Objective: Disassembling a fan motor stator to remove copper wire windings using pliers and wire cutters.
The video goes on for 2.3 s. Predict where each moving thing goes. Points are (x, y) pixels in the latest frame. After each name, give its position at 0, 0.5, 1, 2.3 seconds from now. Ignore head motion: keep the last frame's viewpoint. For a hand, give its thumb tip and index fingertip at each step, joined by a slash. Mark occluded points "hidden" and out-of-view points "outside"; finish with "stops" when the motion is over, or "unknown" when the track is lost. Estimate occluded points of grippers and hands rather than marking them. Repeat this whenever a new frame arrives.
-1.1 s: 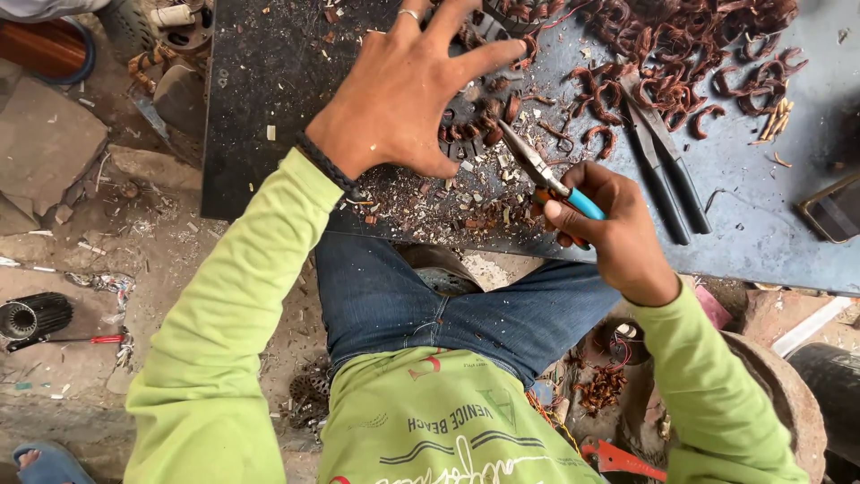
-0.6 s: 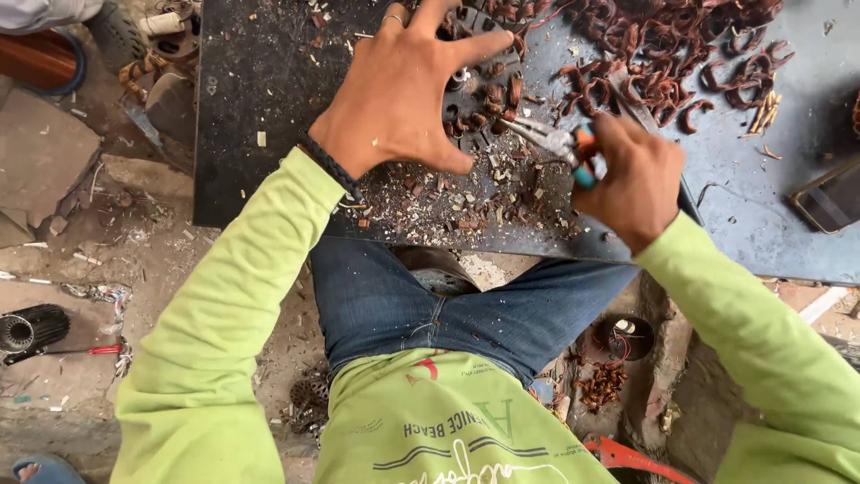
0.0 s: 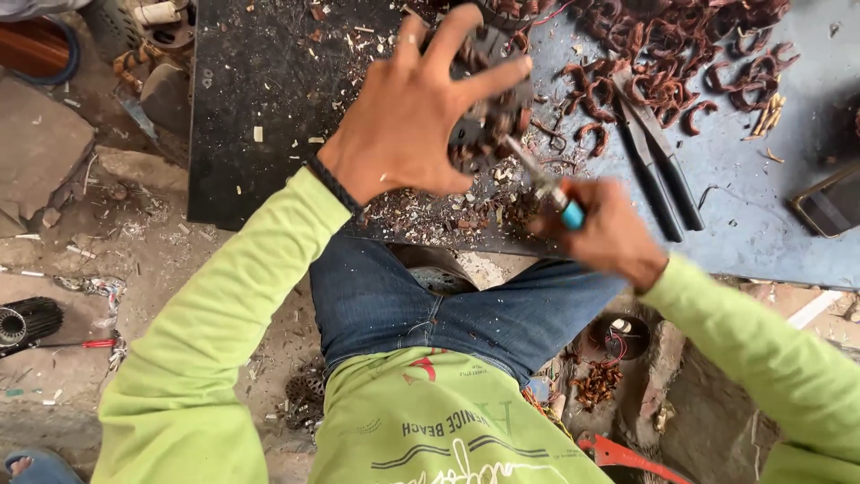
needle-nose pliers with teal and orange handles: (552, 191) (589, 137) (556, 211) (562, 199)
round fan motor stator: (481, 97) (490, 83) (463, 112) (473, 83)
curved copper winding piece: (521, 121) (534, 99) (549, 141) hidden
left hand: (463, 175)/(525, 63) (482, 159)/(517, 32) (441, 179)/(505, 69) (435, 162)/(522, 68)
right hand: (547, 224)/(554, 211) (626, 148)/(629, 113) (584, 240)/(554, 253) (554, 242)/(538, 232)

